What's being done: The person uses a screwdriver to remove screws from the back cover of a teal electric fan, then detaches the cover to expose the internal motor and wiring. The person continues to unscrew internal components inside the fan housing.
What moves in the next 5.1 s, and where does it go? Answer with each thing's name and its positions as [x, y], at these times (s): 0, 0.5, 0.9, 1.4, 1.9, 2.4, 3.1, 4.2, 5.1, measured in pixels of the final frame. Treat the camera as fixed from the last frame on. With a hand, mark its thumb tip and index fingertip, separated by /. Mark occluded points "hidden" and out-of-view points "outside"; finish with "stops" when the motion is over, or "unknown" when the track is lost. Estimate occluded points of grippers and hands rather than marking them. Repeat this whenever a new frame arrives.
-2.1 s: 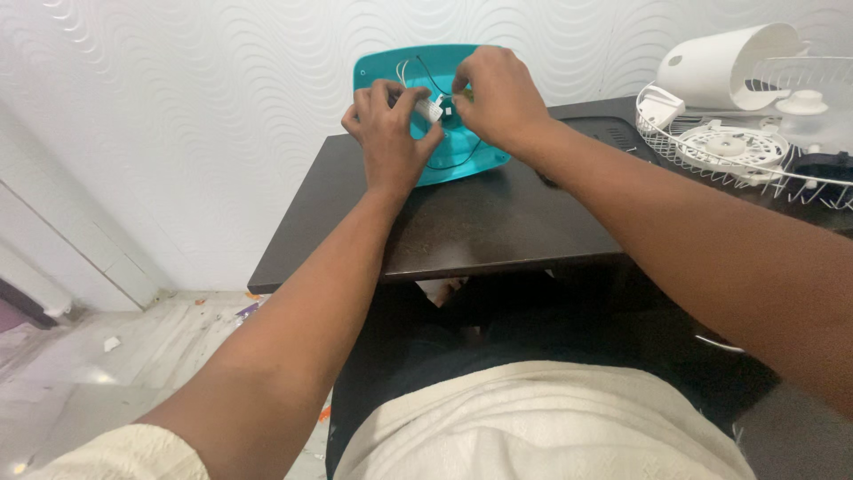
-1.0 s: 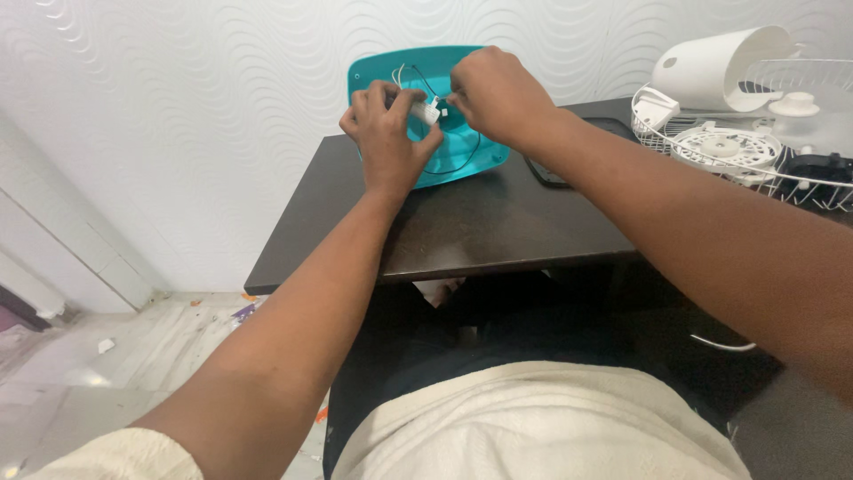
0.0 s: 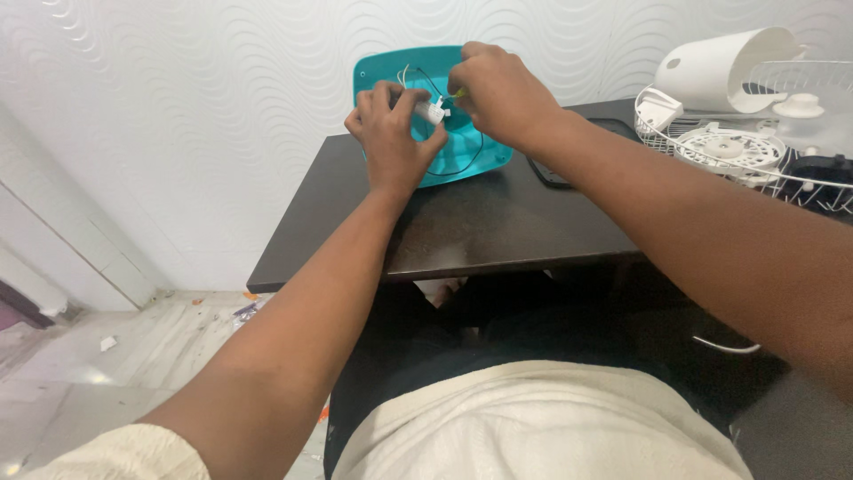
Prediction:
right hand: [459, 102]/[460, 93] [459, 103]/[466, 99] [455, 93]/[478, 96] [469, 103]/[456, 96] [458, 106]/[459, 94] [455, 104]/[460, 91] [455, 99]/[465, 90] [458, 102]/[456, 90] [455, 99]/[457, 88]

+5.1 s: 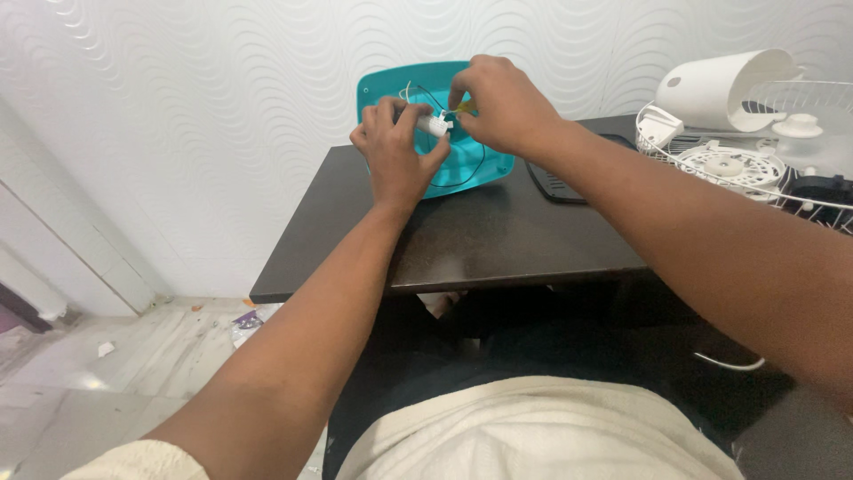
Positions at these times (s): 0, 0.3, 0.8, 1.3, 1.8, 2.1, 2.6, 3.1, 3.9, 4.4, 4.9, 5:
white cylindrical capacitor with wires: [433, 125] [435, 125] [477, 147] [497, 160] [509, 164] [510, 167] [510, 168] [494, 152] [486, 150] [461, 122] [443, 119] [443, 119]
yellow-handled screwdriver: [467, 107] [474, 106] [539, 152] [562, 149] [548, 160] [548, 161] [547, 158] [607, 133] [578, 160] [529, 128] [497, 169] [495, 175]
left hand: [446, 141]/[430, 115] [449, 138]/[431, 114] [483, 166]/[478, 134] [503, 176]/[505, 143] [510, 185]/[518, 149] [508, 186]/[518, 151] [508, 185]/[517, 154] [497, 170]/[496, 136] [488, 165]/[489, 132] [468, 144]/[451, 95] [448, 143]/[434, 94] [449, 145]/[435, 95]
right hand: [461, 116]/[463, 105] [460, 114]/[470, 105] [517, 151]/[520, 140] [537, 151]/[543, 152] [523, 170]/[529, 174] [523, 171]/[529, 173] [529, 166]/[528, 161] [601, 150]/[609, 140] [591, 168]/[586, 154] [517, 135]/[522, 152] [488, 180]/[500, 175] [487, 185]/[498, 177]

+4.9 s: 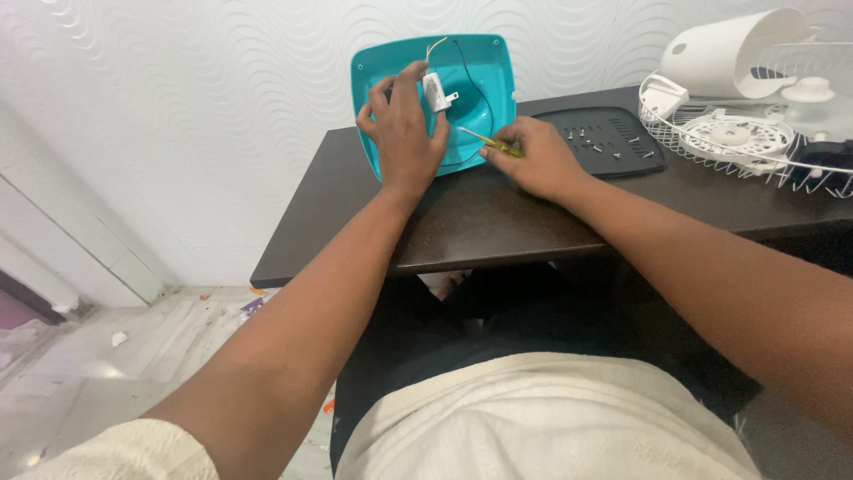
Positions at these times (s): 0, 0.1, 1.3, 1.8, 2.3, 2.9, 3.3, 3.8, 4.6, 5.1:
teal plastic fan base: [435, 107] [435, 106] [440, 111] [440, 111] [440, 111] [440, 109] [438, 110] [447, 113] [451, 118] [456, 109]
white cylindrical capacitor with wires: [435, 92] [435, 92] [461, 158] [459, 164] [462, 157] [468, 146] [473, 129] [474, 125] [446, 95] [441, 95]
yellow-handled screwdriver: [493, 143] [491, 149] [537, 136] [520, 130] [484, 145] [507, 123] [519, 114] [525, 112] [505, 90] [500, 115]
left hand: [441, 118]/[424, 65] [442, 119]/[425, 66] [272, 109]/[309, 95] [456, 174]/[456, 155] [448, 148]/[459, 138] [376, 116]/[355, 63] [384, 131]/[334, 81] [383, 127]/[337, 86] [461, 128]/[436, 75] [450, 119]/[429, 80]
right hand: [484, 154]/[496, 149] [482, 160]/[495, 151] [537, 100]/[506, 122] [503, 140]/[496, 153] [471, 168]/[466, 147] [482, 137]/[484, 136] [488, 128]/[490, 128] [489, 124]/[491, 126] [467, 102]/[468, 105] [468, 129]/[469, 118]

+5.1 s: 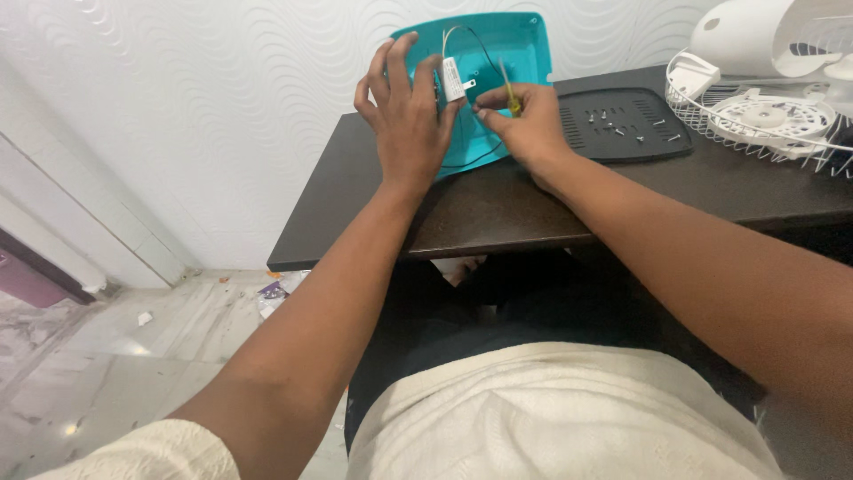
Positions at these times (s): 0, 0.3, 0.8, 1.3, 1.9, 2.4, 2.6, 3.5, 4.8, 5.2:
teal plastic fan base: [467, 93] [461, 98] [451, 98] stops
white cylindrical capacitor with wires: [450, 79] [448, 80] [438, 75] [439, 75] [438, 79] [434, 78] [435, 78] [439, 81] [467, 105] [470, 107]
yellow-handled screwdriver: [512, 99] [496, 116] [490, 121] [488, 122] [620, 44] [609, 104] [607, 109] [527, 67] [531, 102] [527, 103]
small metal screw: hidden hidden hidden hidden hidden hidden hidden [491, 81] [485, 106] [485, 109]
left hand: [460, 104]/[438, 63] [452, 100]/[437, 54] [445, 96]/[429, 52] [445, 98]/[431, 53] [442, 102]/[428, 57] [440, 104]/[424, 57] [439, 104]/[426, 58] [445, 106]/[430, 60] [466, 123]/[461, 89] [471, 124]/[467, 89]
right hand: [479, 115]/[480, 103] [478, 132]/[476, 113] [472, 136]/[469, 118] [470, 136]/[467, 117] [588, 63]/[582, 70] [603, 129]/[614, 115] [607, 132]/[613, 115] [497, 85]/[499, 82] [489, 108]/[493, 104] [487, 111]/[493, 102]

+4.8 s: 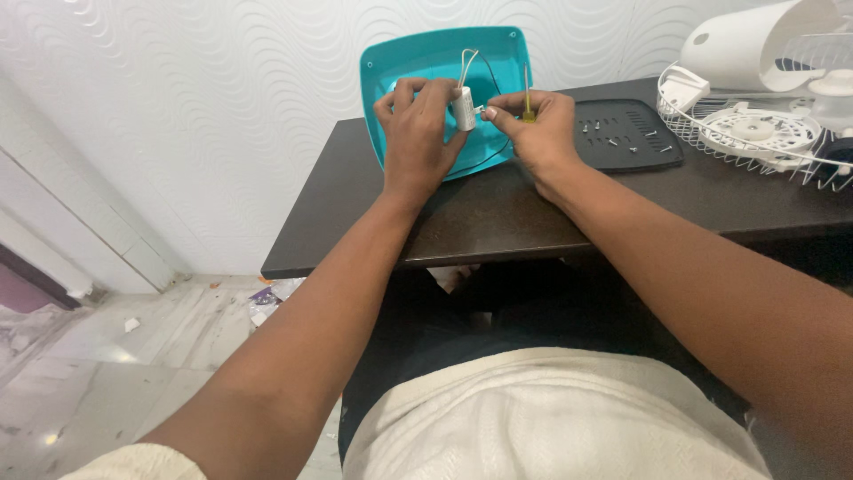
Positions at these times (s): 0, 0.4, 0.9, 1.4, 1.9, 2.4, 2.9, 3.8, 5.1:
white cylindrical capacitor with wires: [464, 109] [467, 111] [456, 101] [441, 89] [438, 88] [440, 84] [438, 85] [441, 86] [446, 84]
yellow-handled screwdriver: [528, 107] [524, 108] [510, 99] [496, 84] [494, 82] [495, 78] [492, 69] [502, 77] [486, 125]
small metal screw: [482, 111] [482, 114] [469, 102] [457, 90] [453, 90] [456, 88] [452, 88] [457, 89] hidden
left hand: [463, 127]/[458, 93] [468, 129]/[464, 93] [454, 120]/[449, 84] [444, 106]/[436, 73] [442, 105]/[431, 71] [444, 104]/[432, 69] [442, 105]/[428, 71] [449, 104]/[430, 71] [451, 108]/[432, 65]
right hand: [486, 113]/[490, 109] [484, 115]/[490, 106] [472, 104]/[477, 103] [462, 94]/[464, 92] [459, 91]/[463, 91] [462, 90]/[464, 90] [458, 87]/[462, 89] [464, 89]/[470, 92] [459, 137]/[463, 132]

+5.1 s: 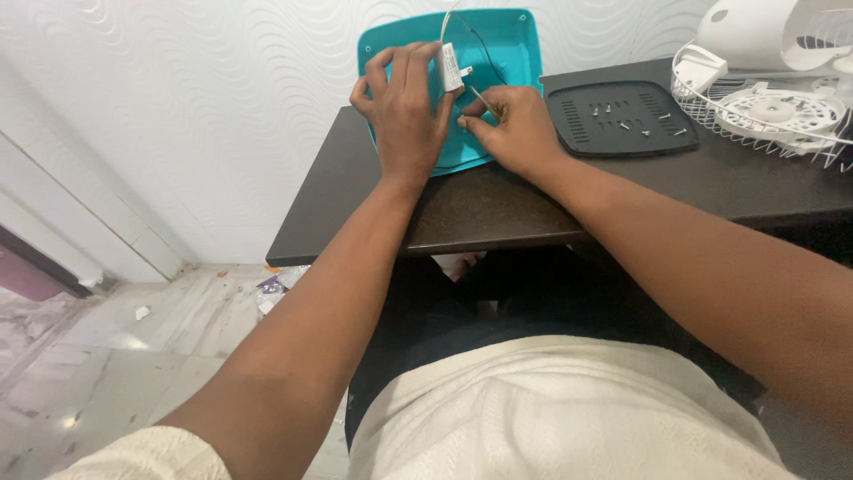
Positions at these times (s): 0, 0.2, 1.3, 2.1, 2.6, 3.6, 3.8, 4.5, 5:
yellow-handled screwdriver: [492, 109] [494, 107] [512, 54] [502, 50] [511, 75] [509, 102] [492, 90] [490, 72] [487, 73]
left hand: [457, 92]/[436, 47] [453, 92]/[433, 45] [449, 92]/[437, 51] [453, 93]/[424, 58] stops
right hand: [464, 122]/[468, 116] [463, 110]/[468, 105] [465, 71]/[468, 69] [462, 70]/[464, 69] [461, 69]/[466, 73] [498, 119]/[485, 95] [490, 106]/[486, 79] [479, 75]/[485, 67] [477, 75]/[484, 67]

